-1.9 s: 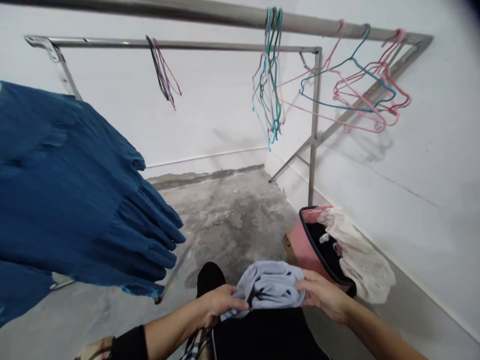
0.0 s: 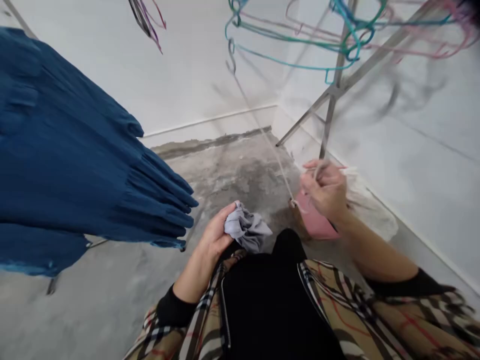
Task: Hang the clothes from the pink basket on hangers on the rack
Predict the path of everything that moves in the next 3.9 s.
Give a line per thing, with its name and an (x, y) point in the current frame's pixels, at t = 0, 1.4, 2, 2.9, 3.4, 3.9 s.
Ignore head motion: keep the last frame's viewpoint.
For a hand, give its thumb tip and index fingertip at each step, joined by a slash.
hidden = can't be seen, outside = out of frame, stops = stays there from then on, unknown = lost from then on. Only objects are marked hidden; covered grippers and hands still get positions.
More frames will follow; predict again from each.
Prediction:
light gray shirt: (246, 227) (274, 223) (262, 222) (269, 218) (262, 205) (268, 213)
white hanger: (281, 150) (285, 187) (309, 211) (292, 207) (288, 190) (300, 193)
left hand: (239, 205)/(239, 206) (260, 226)/(259, 212) (257, 210)/(259, 207) (266, 203)/(271, 192) (253, 181)/(258, 175) (242, 186)/(256, 179)
right hand: (302, 173)/(301, 167) (289, 201)/(286, 201) (325, 212)/(317, 216) (298, 198)/(292, 208) (314, 196)/(306, 184) unknown

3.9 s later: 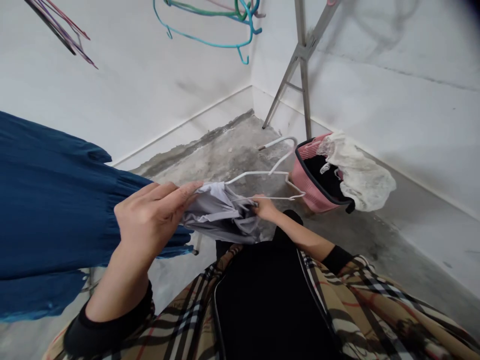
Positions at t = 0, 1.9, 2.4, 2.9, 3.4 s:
light gray shirt: (223, 213) (241, 195) (242, 182) (240, 194) (229, 190)
white hanger: (255, 183) (207, 159) (216, 87) (193, 133) (186, 104)
left hand: (189, 193)/(201, 182) (167, 182)/(168, 178) (130, 158)/(128, 154) (82, 133)/(82, 130) (106, 140)/(113, 130)

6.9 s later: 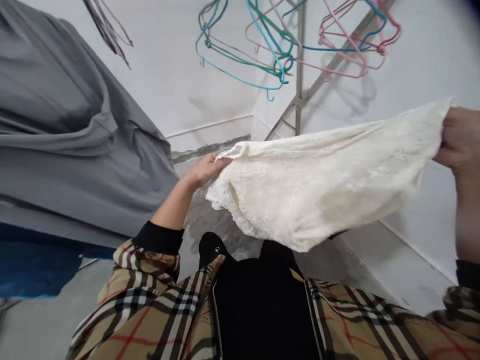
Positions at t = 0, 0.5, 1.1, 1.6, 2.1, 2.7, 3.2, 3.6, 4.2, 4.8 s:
white lace top: (323, 180) (258, 167) (225, 183) (249, 203) (261, 209) (249, 206) (260, 214) (244, 220) (209, 229) (208, 212)
turquoise hanger: (241, 55) (241, 55) (241, 55) (241, 55) (241, 55) (241, 55) (241, 55) (241, 55) (239, 49) (260, 39)
left hand: (232, 161)/(232, 166) (212, 132)/(220, 135) (195, 131)/(202, 124) (249, 184)/(253, 195) (257, 196)/(260, 196) (251, 177)/(249, 172) (215, 175)/(227, 166) (210, 176)/(211, 179) (204, 195)/(203, 197) (192, 170)/(190, 174)
right hand: (417, 106)/(401, 117) (341, 143)/(338, 134) (259, 196)/(259, 197) (262, 183)/(259, 180) (264, 201)/(266, 185) (278, 189)/(274, 185) (270, 182)/(263, 179) (276, 123)/(271, 124) (262, 64)/(261, 79) (297, 138)/(289, 152)

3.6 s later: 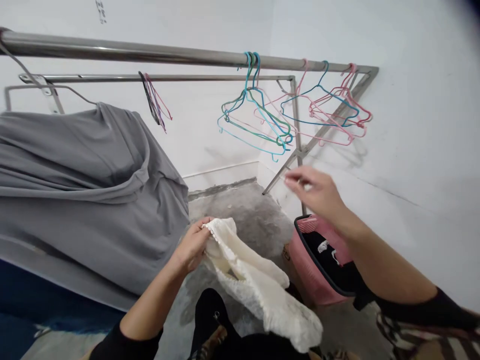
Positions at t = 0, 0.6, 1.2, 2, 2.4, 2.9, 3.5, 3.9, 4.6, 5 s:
white lace top: (255, 280) (220, 286) (219, 264) (215, 246) (214, 248) (218, 249) (221, 250) (236, 257) (239, 266) (234, 268)
turquoise hanger: (251, 125) (252, 125) (268, 124) (279, 254) (278, 255) (272, 254) (263, 258) (250, 248) (235, 237) (232, 237)
left hand: (223, 226)/(223, 229) (215, 246)/(213, 249) (207, 219)/(204, 223) (207, 204)/(209, 208) (212, 207)/(212, 211) (220, 210)/(218, 213) (228, 213)/(223, 217) (236, 229)/(238, 224) (238, 228)/(242, 218) (234, 230)/(237, 219)
right hand: (284, 184)/(279, 183) (270, 141)/(269, 149) (304, 199)/(297, 210) (320, 293)/(310, 300) (325, 292)/(313, 295) (323, 289)/(309, 291) (315, 288)/(302, 287) (286, 266)/(274, 267) (279, 256)/(283, 248) (271, 248)/(270, 243)

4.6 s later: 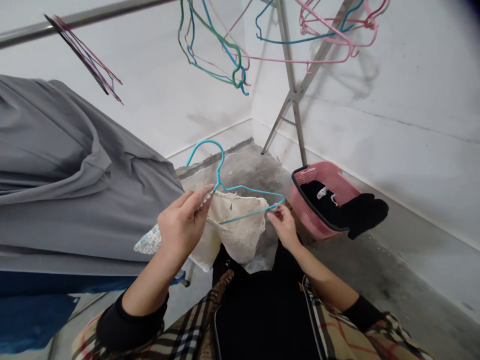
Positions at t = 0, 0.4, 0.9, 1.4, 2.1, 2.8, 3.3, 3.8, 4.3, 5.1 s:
white lace top: (229, 228) (230, 229) (230, 232) (238, 222) (256, 232) (167, 182) (146, 178) (134, 165) stops
turquoise hanger: (223, 203) (218, 204) (221, 214) (215, 200) (246, 186) (116, 58) (58, 62) hidden hidden hidden
black garment with white lace collar: (345, 208) (345, 208) (345, 208) (345, 208) (345, 208) (345, 208) (345, 208) (345, 208) (334, 200) (347, 197)
left hand: (208, 198)/(211, 186) (205, 200)/(206, 188) (208, 211)/(211, 202) (194, 195)/(196, 190) (188, 204)/(188, 203) (189, 218)/(185, 210) (198, 222)/(198, 214) (223, 217)/(221, 213) (252, 208)/(248, 208) (291, 198)/(298, 208)
right hand: (267, 212)/(273, 204) (260, 207)/(260, 202) (280, 204)/(280, 202) (282, 197)/(277, 192) (298, 187)/(290, 191) (189, 63)/(174, 26) (112, 126)/(86, 110) (266, 161)/(260, 156) (336, 210)/(340, 206) (368, 184)/(357, 189)

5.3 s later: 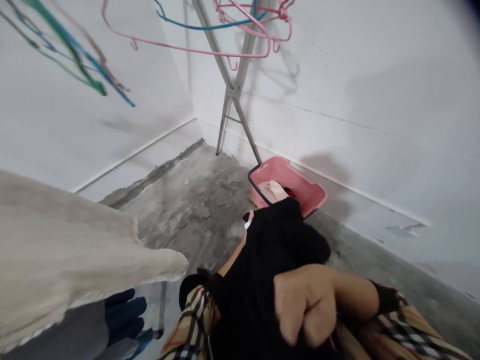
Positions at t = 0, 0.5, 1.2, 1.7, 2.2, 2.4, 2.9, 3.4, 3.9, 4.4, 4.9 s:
black garment with white lace collar: (277, 255) (209, 250) (246, 258) (227, 277) (199, 298) (176, 353) (217, 307) outside outside outside (138, 353)
green hanger: (56, 45) (56, 45) (56, 45) (56, 45) (56, 45) (56, 45) (56, 45) (56, 45) (26, 4) outside (235, 242)
right hand: outside/(300, 354) (248, 279)/(238, 261) (253, 224)/(248, 231) (260, 227)/(252, 229) (232, 267)/(229, 241) (246, 246)/(247, 224) (235, 251)/(228, 250) (100, 135)/(120, 126) (25, 10)/(61, 32) unknown

